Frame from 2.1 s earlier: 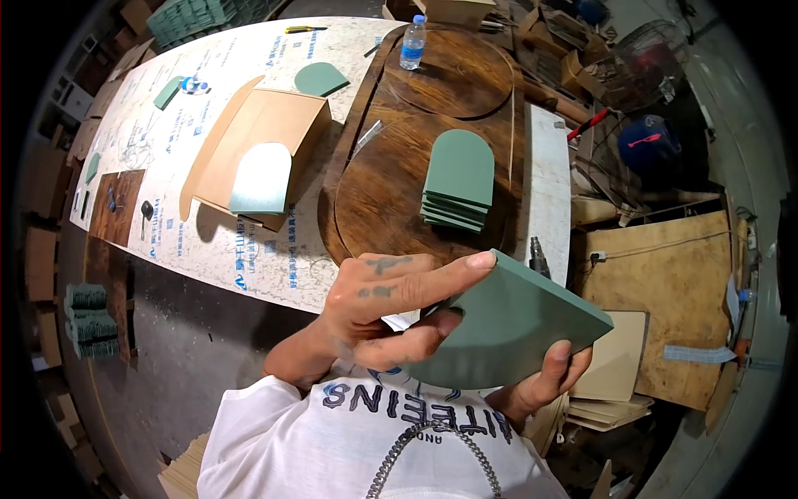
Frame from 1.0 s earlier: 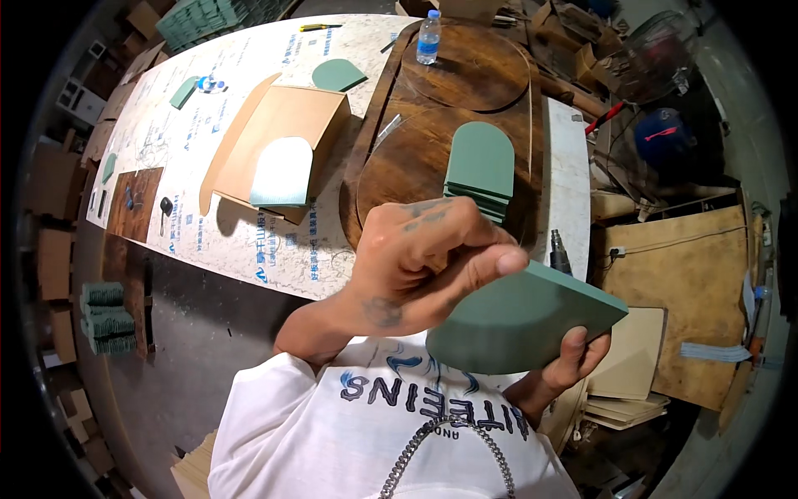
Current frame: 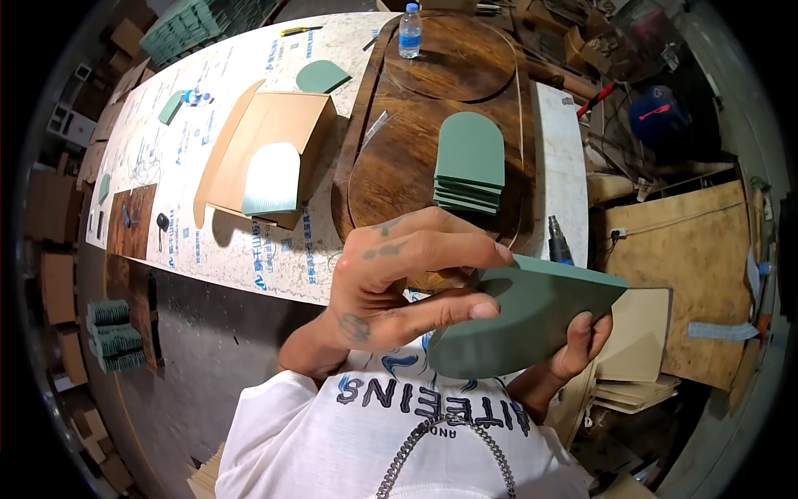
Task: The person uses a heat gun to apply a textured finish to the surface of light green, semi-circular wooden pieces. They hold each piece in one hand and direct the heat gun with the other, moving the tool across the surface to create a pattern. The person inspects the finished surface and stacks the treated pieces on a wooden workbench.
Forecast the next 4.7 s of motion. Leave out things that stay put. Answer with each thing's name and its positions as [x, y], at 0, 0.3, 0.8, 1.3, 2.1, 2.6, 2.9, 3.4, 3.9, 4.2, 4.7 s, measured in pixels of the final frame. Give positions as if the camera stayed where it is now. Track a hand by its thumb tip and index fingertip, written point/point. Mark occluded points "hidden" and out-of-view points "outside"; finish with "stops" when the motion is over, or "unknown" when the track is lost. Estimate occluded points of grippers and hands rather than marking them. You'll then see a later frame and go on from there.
green arch-shaped wooden piece: [530, 316] [525, 322] [525, 320] [532, 317] [523, 303] [362, 218] [272, 176] stops
blue heat gun: [560, 245] [560, 245] [560, 245] [560, 245] [560, 245] [560, 245] [560, 245] [560, 245] [566, 272] [571, 270] [590, 290]
left hand: [491, 319]/[496, 256] [488, 328]/[486, 274] [487, 325]/[488, 249] [482, 298]/[496, 256] [351, 211]/[374, 245] [290, 242]/[293, 252] [248, 270]/[249, 278] [230, 262]/[239, 278] [440, 157]/[419, 154] [451, 159]/[427, 160] [455, 151]/[445, 152]
right hand: [581, 318]/[581, 283] [580, 317]/[574, 283] [580, 322]/[581, 285] [571, 342]/[580, 308] [568, 350]/[578, 309] [399, 202]/[397, 189] [299, 190]/[278, 187] [432, 190]/[432, 178] [541, 283]/[551, 295] [538, 279]/[542, 294] [567, 299]/[573, 303]

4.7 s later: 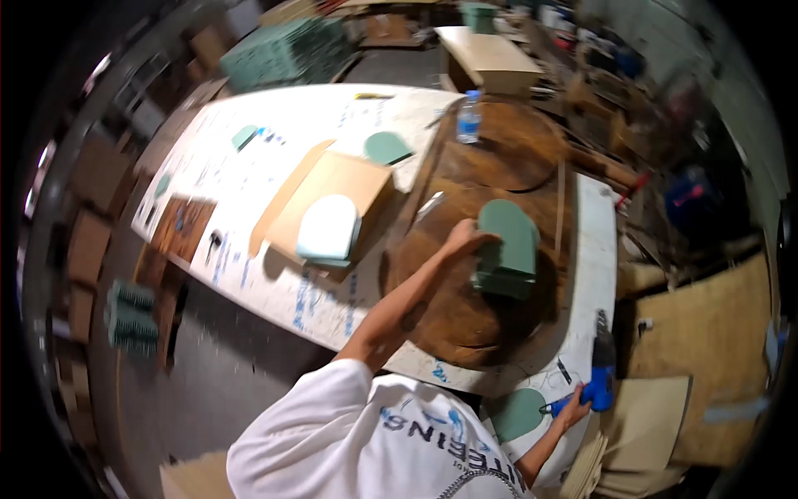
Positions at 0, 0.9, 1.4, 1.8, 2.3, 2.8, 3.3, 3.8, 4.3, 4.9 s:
green arch-shaped wooden piece: [506, 237] [466, 243] [453, 249] [476, 289] [470, 290] [469, 283] [465, 297] [458, 300] [450, 298] [433, 295]
blue heat gun: [600, 372] [613, 392] [638, 418] [659, 419] [661, 422] [652, 429] [643, 429] [651, 434] [656, 426] [675, 414]
left hand: [491, 238]/[482, 238] [424, 251]/[437, 239] [400, 274]/[418, 253] [435, 291]/[447, 277] [418, 287]/[433, 273] [400, 268]/[422, 253] [400, 283]/[408, 259] [393, 285]/[404, 264] [388, 284]/[397, 263] [373, 286]/[386, 268]
right hand: [580, 381]/[586, 386] [602, 405]/[625, 401] [627, 428]/[638, 427] [634, 425]/[636, 422] [636, 422]/[634, 419] [634, 431]/[651, 433] [658, 453]/[690, 431] [669, 441]/[699, 422] [671, 430]/[699, 415] [683, 422]/[707, 408]

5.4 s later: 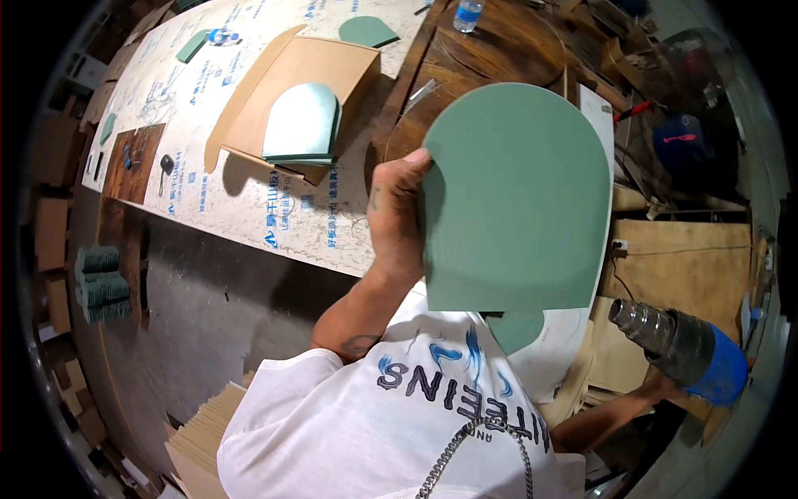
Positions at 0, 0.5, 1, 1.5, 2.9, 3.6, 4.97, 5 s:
green arch-shaped wooden piece: [515, 200] [500, 202] [489, 202] [479, 200] [464, 172] [427, 162] [504, 201] [502, 202]
blue heat gun: [686, 351] [673, 358] [663, 356] [660, 355] [655, 350] [604, 281] [632, 288] [632, 288]
left hand: [411, 180]/[430, 160] [391, 172]/[395, 150] [383, 166]/[392, 144] [376, 162]/[386, 139] [352, 193]/[358, 147] [328, 162]/[342, 135] [396, 178]/[415, 139] [391, 176]/[410, 138]
right hand: [693, 359]/[709, 352] [688, 363]/[705, 355] [687, 362]/[703, 353] [681, 365]/[696, 357] [674, 357]/[686, 349] [589, 298]/[591, 302] [555, 306]/[593, 263] [554, 307]/[592, 264]

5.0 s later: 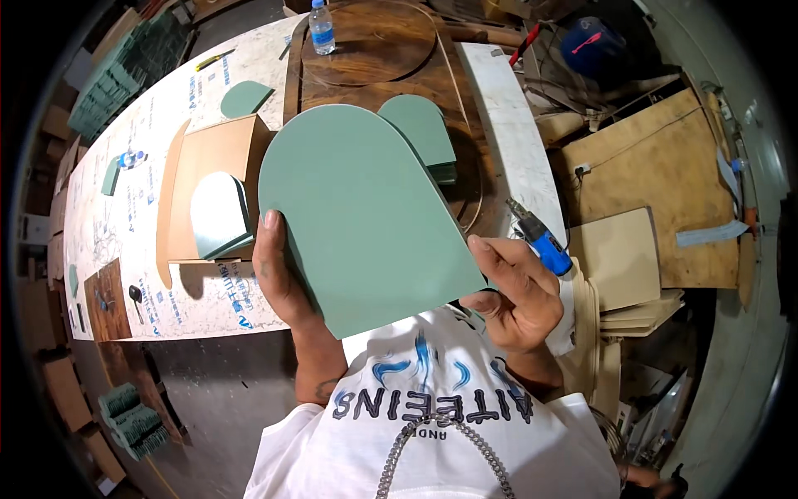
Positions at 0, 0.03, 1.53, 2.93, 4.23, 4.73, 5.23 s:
green arch-shaped wooden piece: [364, 222] [364, 223] [416, 255] [442, 257] [431, 255] [430, 255] [433, 261]
left hand: [278, 244]/[278, 203] [275, 244]/[276, 204] [349, 222]/[384, 199] [296, 241]/[403, 226] [330, 224]/[359, 202] [334, 236]/[345, 206] [309, 246]/[381, 206]
right hand: [460, 296]/[477, 237] [459, 297]/[477, 239] [468, 264]/[494, 211] [543, 243]/[529, 226] [523, 249]/[508, 226] [530, 255]/[507, 229] [507, 284]/[512, 252]

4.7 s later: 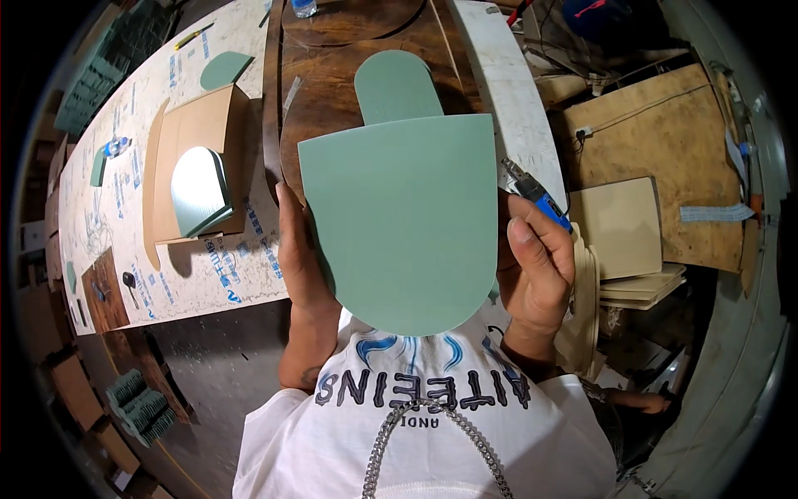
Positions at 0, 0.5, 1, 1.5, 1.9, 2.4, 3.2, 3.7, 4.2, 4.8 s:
green arch-shaped wooden piece: [404, 222] [400, 231] [386, 173] [364, 189] [360, 193] [335, 197] [334, 193] [323, 198] stops
left hand: [300, 205]/[314, 170] [265, 219]/[342, 168] [318, 177]/[338, 155] [292, 216]/[276, 178] [301, 225]/[279, 181] [248, 224]/[244, 182] [247, 223]/[237, 184] [240, 220]/[240, 185] stops
right hand: [519, 223]/[492, 192] [490, 258]/[496, 220] [532, 252]/[565, 165] [480, 267]/[504, 214] [476, 277]/[509, 243] [464, 269]/[475, 213] [468, 261]/[488, 227] [465, 254]/[469, 236] [458, 240]/[448, 206] [468, 265]/[500, 252]

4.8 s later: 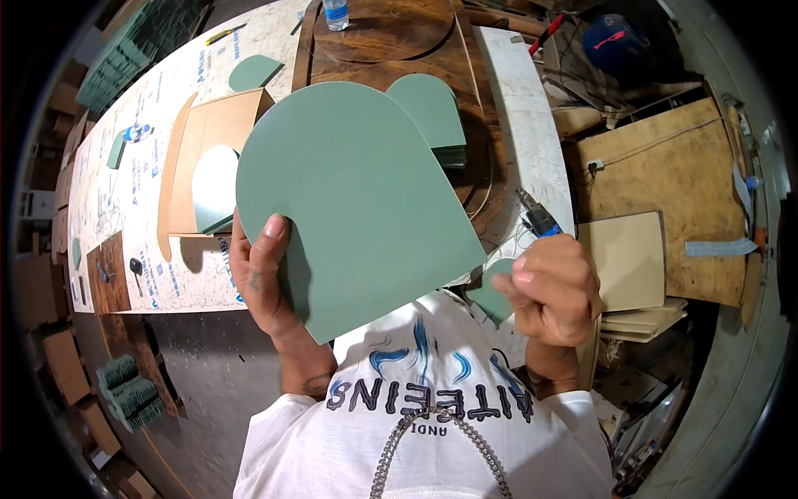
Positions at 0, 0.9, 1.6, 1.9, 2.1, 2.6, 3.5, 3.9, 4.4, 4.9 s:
green arch-shaped wooden piece: [353, 210] [308, 180] [223, 180] [217, 184] stops
green arch-shaped wooden piece: [428, 106] [428, 106] [428, 106] [424, 111] [421, 111] [416, 130] [435, 153] [437, 149] [442, 156] [420, 178]
left hand: [274, 220]/[276, 185] [256, 179]/[266, 169] [204, 146]/[211, 151] [374, 133]/[363, 124] [399, 127]/[391, 119] [365, 156]/[374, 147] [308, 224]/[334, 180] [299, 236]/[332, 182] [306, 232]/[343, 181] [327, 237]/[372, 183]
right hand: [487, 285]/[518, 274] [491, 229]/[486, 235] [468, 156]/[476, 151] [462, 139]/[472, 133] [457, 143]/[465, 136] [486, 163]/[477, 153] [548, 259]/[539, 199] [552, 268]/[543, 206] [555, 288]/[560, 212] [555, 278]/[546, 200]

